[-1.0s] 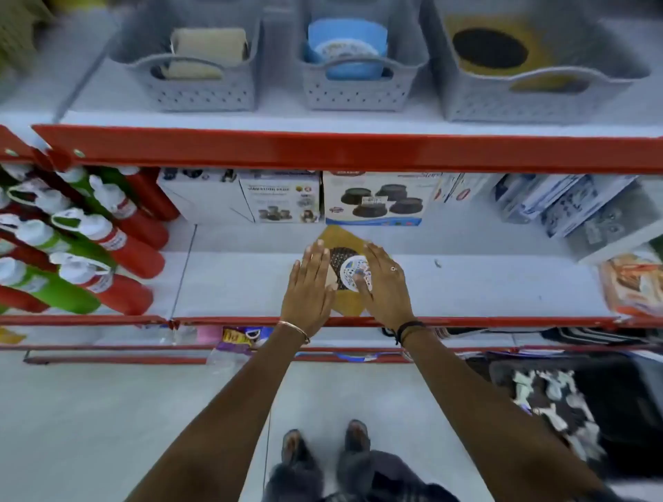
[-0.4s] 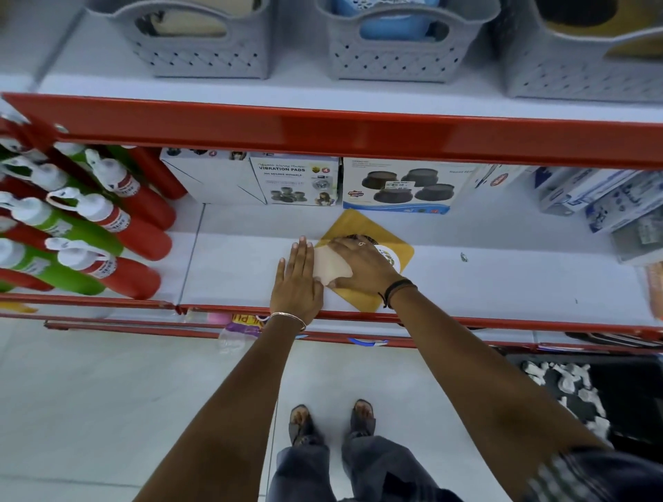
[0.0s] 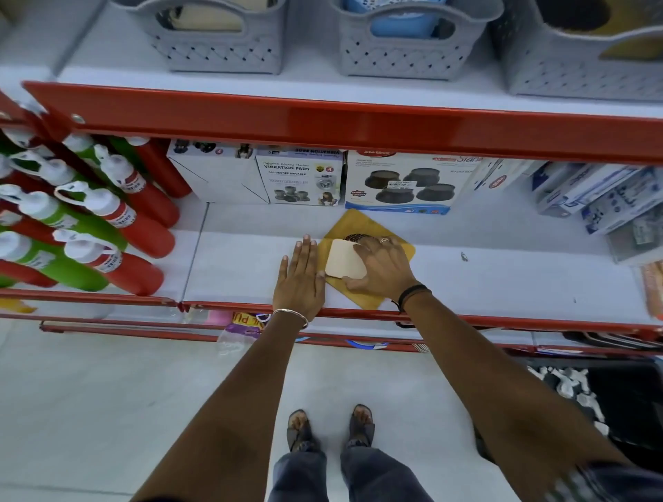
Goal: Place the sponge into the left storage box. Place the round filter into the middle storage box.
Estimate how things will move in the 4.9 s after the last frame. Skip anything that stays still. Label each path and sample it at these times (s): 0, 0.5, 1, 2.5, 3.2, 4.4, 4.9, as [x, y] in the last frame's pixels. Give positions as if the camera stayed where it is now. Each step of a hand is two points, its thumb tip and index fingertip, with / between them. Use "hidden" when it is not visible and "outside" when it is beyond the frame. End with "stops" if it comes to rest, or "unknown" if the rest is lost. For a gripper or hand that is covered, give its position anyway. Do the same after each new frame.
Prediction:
cream square sponge: [345, 260] [336, 250] outside outside stops
white round filter: [383, 262] [383, 262] [383, 262] [381, 263] [398, 251] outside outside
left hand: [320, 270]/[311, 242] [269, 243]/[245, 186] outside [347, 275]/[345, 245] [354, 271]/[347, 229] outside/[354, 12] [355, 184]/[371, 180]
right hand: [343, 278]/[357, 247] [343, 280]/[353, 214] outside [366, 290]/[387, 253] [390, 280]/[403, 237] outside/[400, 5] [416, 169]/[412, 169]

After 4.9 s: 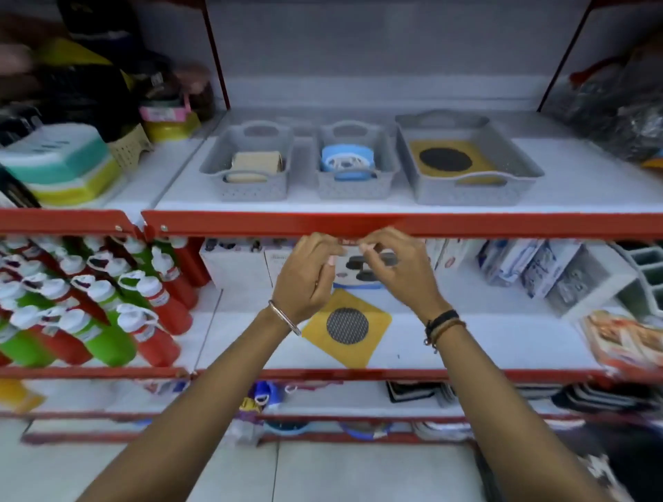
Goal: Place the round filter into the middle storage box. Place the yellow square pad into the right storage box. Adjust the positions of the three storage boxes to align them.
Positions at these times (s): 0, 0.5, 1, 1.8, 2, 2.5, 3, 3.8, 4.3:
yellow square pad with black mesh center: [347, 326] [347, 326] [345, 326] [444, 125] [468, 133] [448, 164] [447, 154] stops
left hand: [329, 253]/[340, 252] [329, 342]/[313, 319] [313, 349]/[311, 339] [389, 165]/[378, 136] [426, 147]/[438, 137] [438, 176]/[432, 176] [448, 158]/[445, 160] [346, 170]/[345, 157] [252, 161]/[253, 128]
right hand: [365, 244]/[363, 245] [363, 353]/[378, 344] [373, 345]/[382, 337] [507, 134]/[509, 123] [532, 134]/[524, 138] [469, 173]/[459, 162] [458, 160]/[451, 149] [366, 170]/[356, 153] [288, 135]/[287, 111]

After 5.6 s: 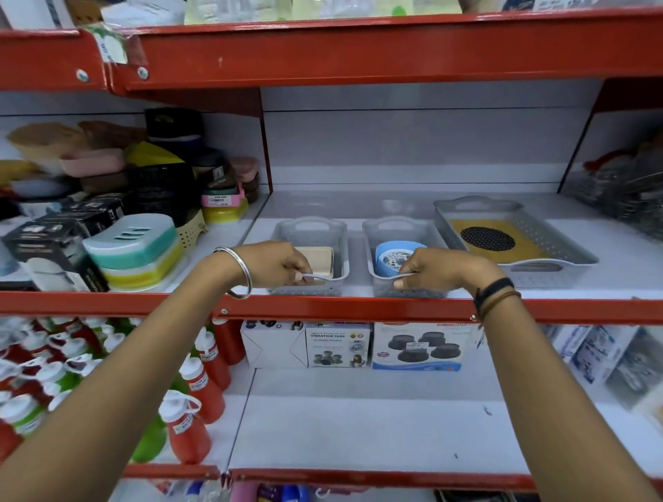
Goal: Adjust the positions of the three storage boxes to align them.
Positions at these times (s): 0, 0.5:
white round filter: [398, 260] [418, 269]
small gray basket of blue filters: [403, 258] [419, 260]
left hand: [297, 275]/[307, 283] [402, 264]/[407, 259]
right hand: [391, 284]/[403, 290] [497, 236]/[494, 242]

